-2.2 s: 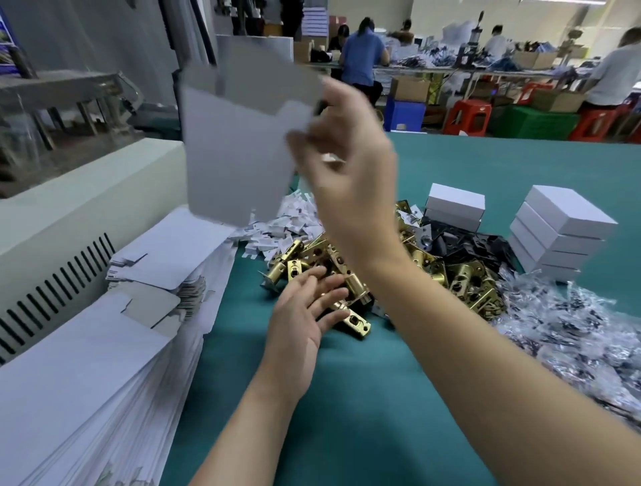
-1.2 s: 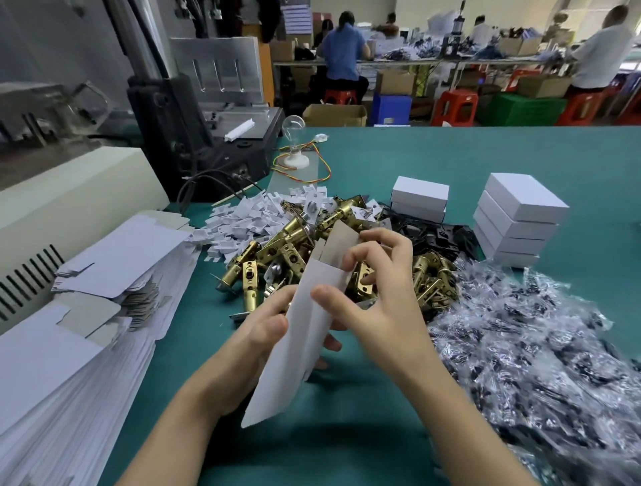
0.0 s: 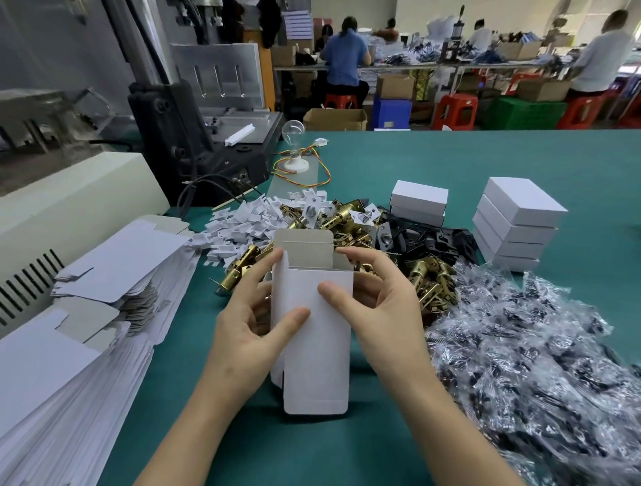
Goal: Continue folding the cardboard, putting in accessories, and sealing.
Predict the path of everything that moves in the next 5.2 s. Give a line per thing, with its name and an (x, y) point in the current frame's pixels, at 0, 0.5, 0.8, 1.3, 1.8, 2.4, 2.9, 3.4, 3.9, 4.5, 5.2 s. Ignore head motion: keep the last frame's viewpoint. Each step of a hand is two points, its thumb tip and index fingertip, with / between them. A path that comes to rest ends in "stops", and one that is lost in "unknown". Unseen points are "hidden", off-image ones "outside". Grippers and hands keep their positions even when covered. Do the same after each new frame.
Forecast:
white cardboard box: (312, 326) (309, 334) (314, 344) (309, 349) (306, 342) (316, 356) (306, 365) (314, 368) (312, 374) (327, 374) (325, 381)
left hand: (303, 309)/(276, 246) (287, 297)/(290, 267) (278, 289)/(292, 282) (280, 292)/(285, 275) (275, 292)/(295, 277) (279, 300)/(290, 275) (284, 296)/(286, 289) (273, 284)/(283, 287) (275, 289)/(287, 281) (286, 299)/(297, 289) (285, 300)/(285, 312)
right hand: (323, 285)/(341, 251) (328, 275)/(319, 268) (326, 279)/(317, 284) (319, 284)/(313, 291) (319, 283)/(320, 261) (322, 282)/(320, 267) (305, 301)/(309, 281) (306, 309)/(304, 282) (301, 322)/(297, 274) (306, 309)/(306, 275) (296, 316)/(308, 300)

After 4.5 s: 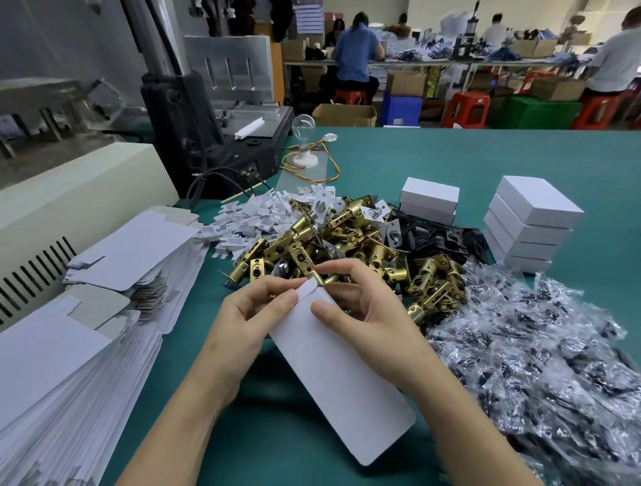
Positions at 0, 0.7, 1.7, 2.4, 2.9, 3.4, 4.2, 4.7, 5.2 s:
white cardboard box: (335, 369) (334, 376) (342, 378) (338, 363) (334, 363) (303, 281) (355, 337) stops
brass door latch: hidden hidden hidden hidden hidden hidden (338, 213) (334, 219) (317, 202)
left hand: (295, 292)/(307, 283) (295, 293)/(294, 306) (298, 294)/(312, 293) (301, 287)/(311, 280) (293, 287)/(305, 282) (276, 283)/(295, 292) (342, 365)/(340, 330) stops
right hand: (315, 304)/(316, 269) (306, 310)/(318, 294) (318, 296)/(318, 288) (335, 282)/(340, 275) (335, 276)/(332, 272) (314, 304)/(322, 280) (390, 224)/(383, 233) (338, 238)/(371, 237) (322, 173)/(358, 183)

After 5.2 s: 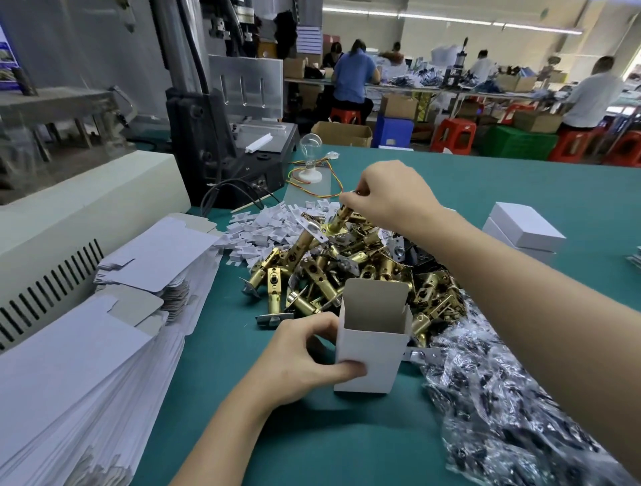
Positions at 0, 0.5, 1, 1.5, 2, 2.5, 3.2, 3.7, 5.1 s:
white cardboard box: (373, 341) (371, 336) (368, 335) (365, 338) (361, 335) (372, 330) (380, 327) (377, 328) (376, 333)
brass door latch: (338, 218) (364, 195) (398, 277) hidden hidden hidden hidden hidden hidden
small white plastic piece: hidden hidden hidden hidden hidden hidden hidden (266, 215) (362, 314)
left hand: (359, 363)/(356, 337) (358, 357)/(355, 334) (360, 353)/(354, 328) (362, 356)/(352, 335) (359, 356)/(350, 334) (292, 273)/(301, 272) (244, 247)/(257, 244) (274, 220)/(269, 200) (353, 321)/(355, 315)
right hand: (343, 192)/(373, 202) (361, 159)/(384, 171) (430, 236)/(427, 246) (362, 316)/(391, 299) (360, 312)/(389, 302) (352, 328)/(390, 260) (349, 342)/(396, 253) (356, 341)/(390, 256) (389, 297)/(385, 278)

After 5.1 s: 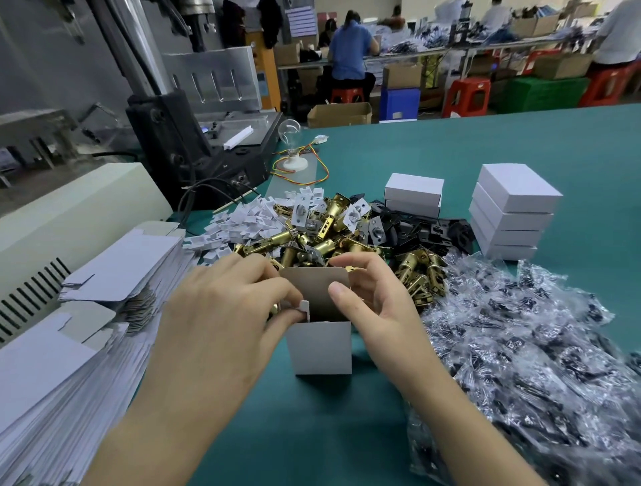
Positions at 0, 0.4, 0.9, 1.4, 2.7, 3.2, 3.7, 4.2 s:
black metal strike plate: hidden hidden hidden hidden (363, 194) (326, 274) (316, 297) hidden
left hand: (295, 318)/(293, 312) (306, 313)/(293, 322) (329, 360)/(325, 311) (326, 352)/(322, 311) (327, 354)/(323, 317) (325, 349)/(311, 323) stops
right hand: (331, 289)/(329, 267) (332, 287)/(330, 266) (378, 246)/(376, 237) (396, 233)/(399, 225) (376, 204)/(372, 181) (340, 279)/(320, 247) (318, 291)/(297, 269) (294, 292)/(270, 282)

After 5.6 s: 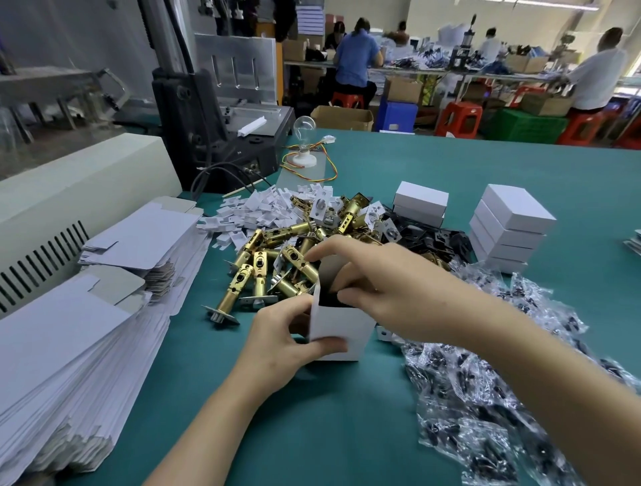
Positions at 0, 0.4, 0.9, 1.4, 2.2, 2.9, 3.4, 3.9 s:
white cardboard box: (340, 317) (340, 312) (354, 320) (353, 322) (356, 328) (337, 313) (335, 310) (333, 298)
small clear bag of screws: hidden hidden hidden (433, 339) (405, 279) (338, 278) (322, 282) hidden
left hand: (346, 339)/(339, 309) (345, 338)/(337, 304) (346, 343)/(340, 308) (347, 344)/(344, 309) (346, 348)/(343, 313) (342, 332)/(333, 295) (344, 323)/(323, 279) (334, 309)/(306, 257)
right hand: (341, 287)/(305, 258) (334, 264)/(320, 233) (406, 255)/(405, 256) (418, 364)/(405, 337) (409, 260)/(419, 264) (343, 281)/(322, 271) (334, 266)/(323, 268) (375, 246)/(364, 239)

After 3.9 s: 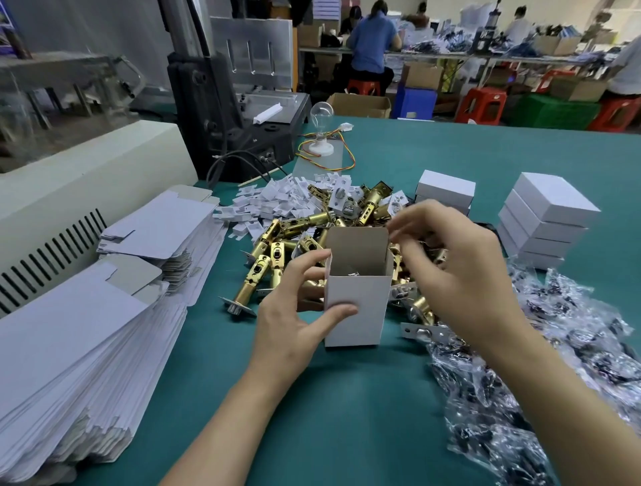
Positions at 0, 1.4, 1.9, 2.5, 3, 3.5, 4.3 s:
white cardboard box: (357, 293) (364, 310) (361, 311) (361, 314) (359, 314) (359, 313) (338, 282)
left hand: (357, 304)/(328, 249) (338, 285)/(350, 272) (344, 285)/(348, 276) (343, 281)/(352, 273) (345, 294)/(349, 274) (342, 295)/(350, 278) (339, 286)/(324, 261)
right hand: (403, 238)/(391, 230) (396, 273)/(382, 288) (379, 282)/(369, 269) (375, 283)/(365, 270) (379, 290)/(365, 268) (380, 292)/(362, 276) (330, 336)/(364, 251)

